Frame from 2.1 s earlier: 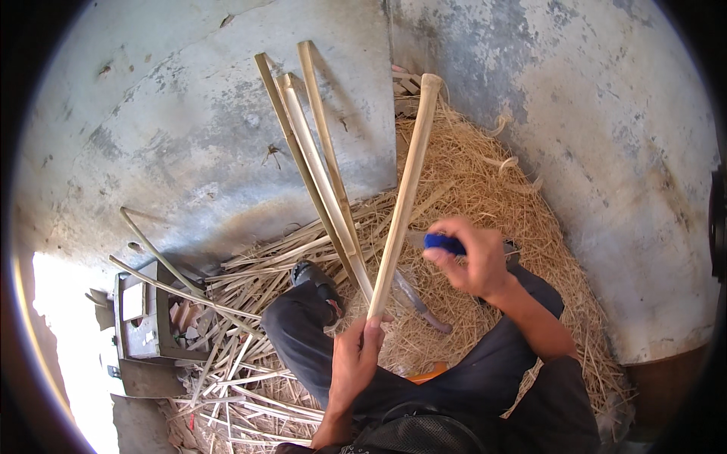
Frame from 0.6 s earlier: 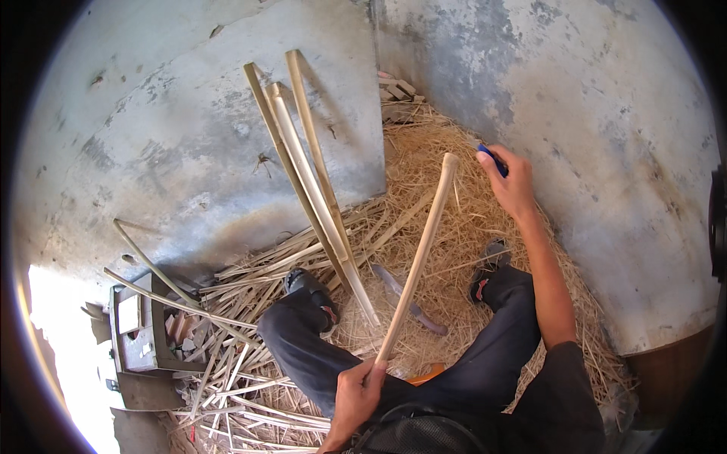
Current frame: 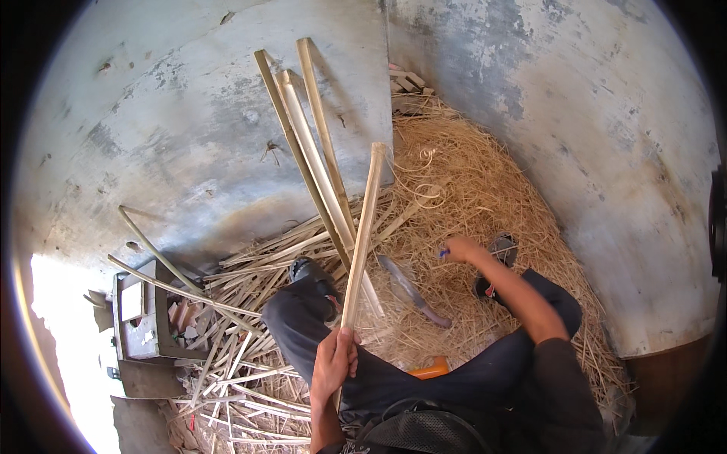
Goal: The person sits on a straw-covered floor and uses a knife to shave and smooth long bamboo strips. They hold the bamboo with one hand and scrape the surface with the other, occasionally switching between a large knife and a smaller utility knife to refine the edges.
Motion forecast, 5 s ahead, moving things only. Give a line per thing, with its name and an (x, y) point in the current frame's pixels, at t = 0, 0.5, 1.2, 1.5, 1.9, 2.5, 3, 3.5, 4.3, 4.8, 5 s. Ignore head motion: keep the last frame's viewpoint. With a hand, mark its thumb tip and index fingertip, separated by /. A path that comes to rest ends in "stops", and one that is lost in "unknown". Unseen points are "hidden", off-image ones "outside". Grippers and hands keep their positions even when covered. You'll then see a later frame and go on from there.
shaved pale bamboo strip: (359, 255) (370, 281) (383, 236) (389, 218) (375, 220) (411, 218) (418, 239) (425, 240) (366, 260) (410, 254) (419, 258)
blue utility knife: (444, 253) (437, 299) (450, 307) stops
large machete knife: (411, 292) (411, 292) (408, 278) (417, 269) (473, 191) (407, 246) (394, 241) (385, 246) (503, 173) (418, 244) (414, 246)
left hand: (344, 327)/(358, 341) (349, 337)/(359, 354) (357, 311)/(369, 328) (356, 301)/(369, 324) (349, 297)/(364, 322) (387, 308)/(386, 320) (387, 319)/(380, 329) (381, 327)/(375, 335) (342, 337)/(346, 360) (382, 338)/(384, 343) (388, 340)/(392, 341)
right hand: (444, 257)/(450, 253) (432, 307)/(439, 293) (412, 315)/(423, 317) (427, 302)/(437, 299) (495, 290)/(485, 294) (435, 307)/(448, 283) (448, 274)/(447, 259) (442, 259)/(442, 250) (491, 212)/(499, 229) (435, 296)/(458, 271) (439, 289)/(463, 267)

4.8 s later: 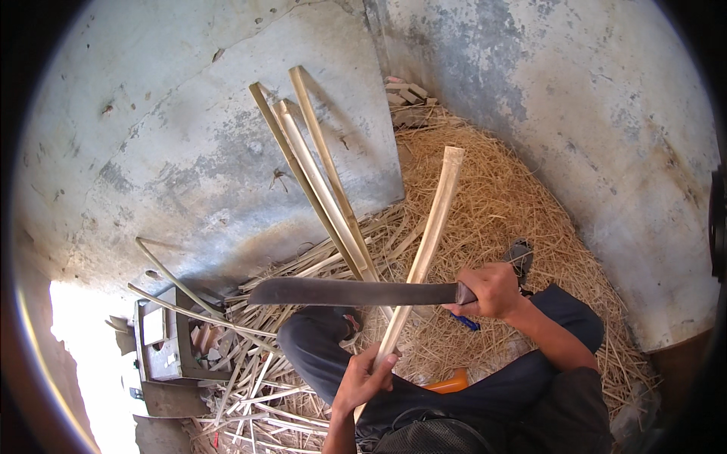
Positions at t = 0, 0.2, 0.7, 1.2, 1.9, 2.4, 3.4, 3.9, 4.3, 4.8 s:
shaved pale bamboo strip: (418, 272) (427, 276) (421, 286) (420, 295) (408, 299) (403, 304) (433, 311) (423, 309) (414, 314) (410, 316)
large machete knife: (369, 293) (373, 284) (370, 298) (378, 266) (370, 266) (392, 243) (488, 141) (395, 253) (388, 263) (394, 247)
left hand: (394, 356)/(397, 360) (400, 358)/(404, 358) (408, 323)/(408, 331) (405, 335)/(399, 340) (399, 334)/(396, 340) (386, 349)/(384, 357) (418, 347)/(413, 354) (412, 340)/(407, 357) (412, 337)/(395, 345) (405, 338)/(389, 347)
right hand: (444, 313)/(466, 286) (447, 306)/(470, 282) (437, 321)/(460, 299) (447, 298)/(463, 282) (431, 306)/(449, 286) (445, 271)/(462, 263) (471, 237)/(458, 232) (483, 288)/(485, 272) (473, 289)/(474, 275) (476, 270)/(477, 257)

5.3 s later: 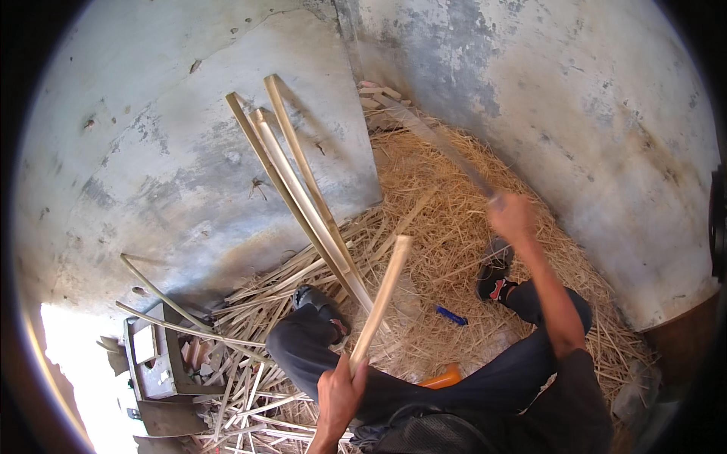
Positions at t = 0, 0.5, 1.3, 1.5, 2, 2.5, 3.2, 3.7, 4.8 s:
shaved pale bamboo strip: (367, 336) (386, 318) (373, 336) (374, 322) (393, 322) (385, 317) (393, 312) (381, 312) (401, 312)
large machete knife: (445, 150) (362, 277) (442, 163) (378, 233) (372, 220) (413, 174) (344, 288) (379, 204) (350, 274)
left hand: (365, 359)/(352, 367) (384, 345)/(369, 351) (369, 363)/(361, 371) (368, 349)/(368, 359) (383, 350)/(381, 365) (369, 347)/(383, 374) (378, 339)/(383, 365) (367, 340)/(374, 367) (386, 339)/(395, 359)
right hand: (489, 205)/(491, 203) (455, 284)/(453, 273) (486, 229)/(489, 221) (460, 271)/(462, 260) (447, 269)/(447, 256) (461, 245)/(464, 240) (436, 276)/(438, 269) (452, 259)/(458, 252) (445, 288)/(449, 277)

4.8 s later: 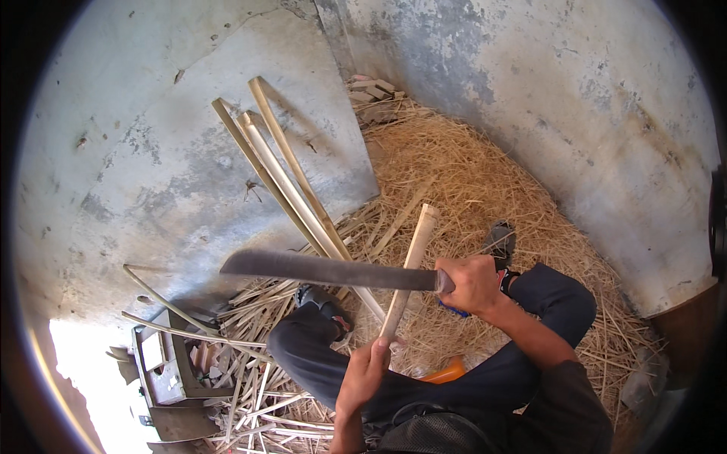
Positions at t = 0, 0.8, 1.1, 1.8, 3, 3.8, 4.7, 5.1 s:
shaved pale bamboo strip: (396, 309) (381, 317) (389, 315) (374, 312) (387, 312) (382, 333) (224, 300) (163, 226)
blue utility knife: (457, 311) (457, 311) (457, 311) (457, 311) (457, 311) (457, 311) (457, 311) (443, 306)
large machete knife: (343, 272) (389, 179) (337, 279) (416, 161) (412, 163) (406, 170) (421, 294) (422, 303)
left hand: (381, 337)/(393, 357) (364, 346)/(374, 370) (374, 335)/(378, 350) (371, 345)/(374, 364) (371, 338)/(377, 369) (375, 358)/(372, 373) (210, 310)/(245, 339) (143, 211)/(177, 235)
right hand: (440, 282)/(444, 272) (456, 248)/(457, 233) (437, 289)/(436, 274) (453, 250)/(462, 253) (451, 252)/(458, 254) (457, 220)/(461, 217) (433, 327)/(438, 323) (451, 310)/(459, 306)

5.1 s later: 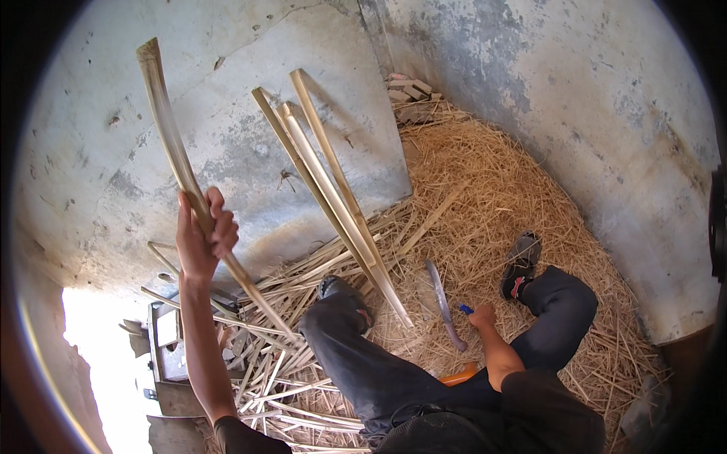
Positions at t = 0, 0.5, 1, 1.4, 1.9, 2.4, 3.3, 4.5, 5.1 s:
shaved pale bamboo strip: (199, 207) (217, 202) (247, 235) hidden hidden hidden hidden hidden hidden
blue utility knife: (467, 310) (468, 306) (470, 304) (465, 305) (463, 305) (461, 305) (466, 285) (483, 253) (497, 321)
wide tan bamboo strip: (337, 174) (337, 174) (337, 174) (337, 174) (337, 174) (337, 174) (339, 167) (311, 163) (397, 150)
left hand: (179, 190)/(212, 216) (168, 179)/(196, 181) (228, 236)/(238, 241) (319, 241)/(319, 246) (351, 210)/(336, 212) (343, 206)/(332, 202) (331, 129)/(331, 120) (175, 53)/(167, 52) (389, 232)/(375, 153)
right hand: (471, 316)/(479, 313) (467, 319)/(475, 315) (468, 318)/(475, 319) (470, 313)/(474, 315) (460, 309)/(476, 299) (460, 311)/(467, 314) (463, 290)/(475, 288) (454, 230)/(458, 223) (456, 266)/(455, 259)

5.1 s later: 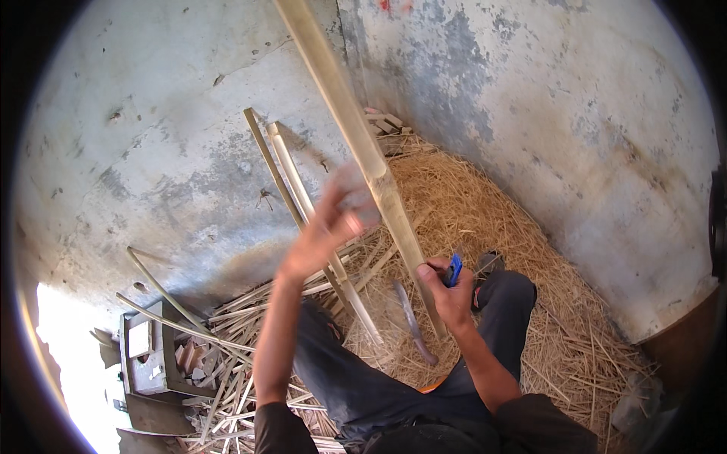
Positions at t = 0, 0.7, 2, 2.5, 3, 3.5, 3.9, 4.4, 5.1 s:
blue utility knife: (453, 269) (430, 216) (445, 174) (444, 186) (477, 177) (458, 186) (453, 179) (411, 242) (403, 250)
wide tan bamboo strip: (369, 159) (364, 145) (347, 174) (366, 241) (421, 202) (428, 200) (421, 199) (400, 180) (405, 178)
left hand: (362, 221)/(350, 166) (408, 286)/(417, 284) (339, 253)/(322, 236) (320, 269)/(315, 264) (350, 292)/(361, 322) (356, 302)/(367, 329) (360, 293)/(380, 308) (360, 277)/(376, 290) (367, 278)/(377, 292)
right hand: (421, 267)/(420, 263) (393, 233)/(394, 229) (433, 183)/(428, 166) (434, 195)/(427, 177) (451, 184)/(445, 173) (428, 195)/(419, 186) (428, 188)/(423, 190) (405, 252)/(410, 236) (400, 259)/(400, 239)

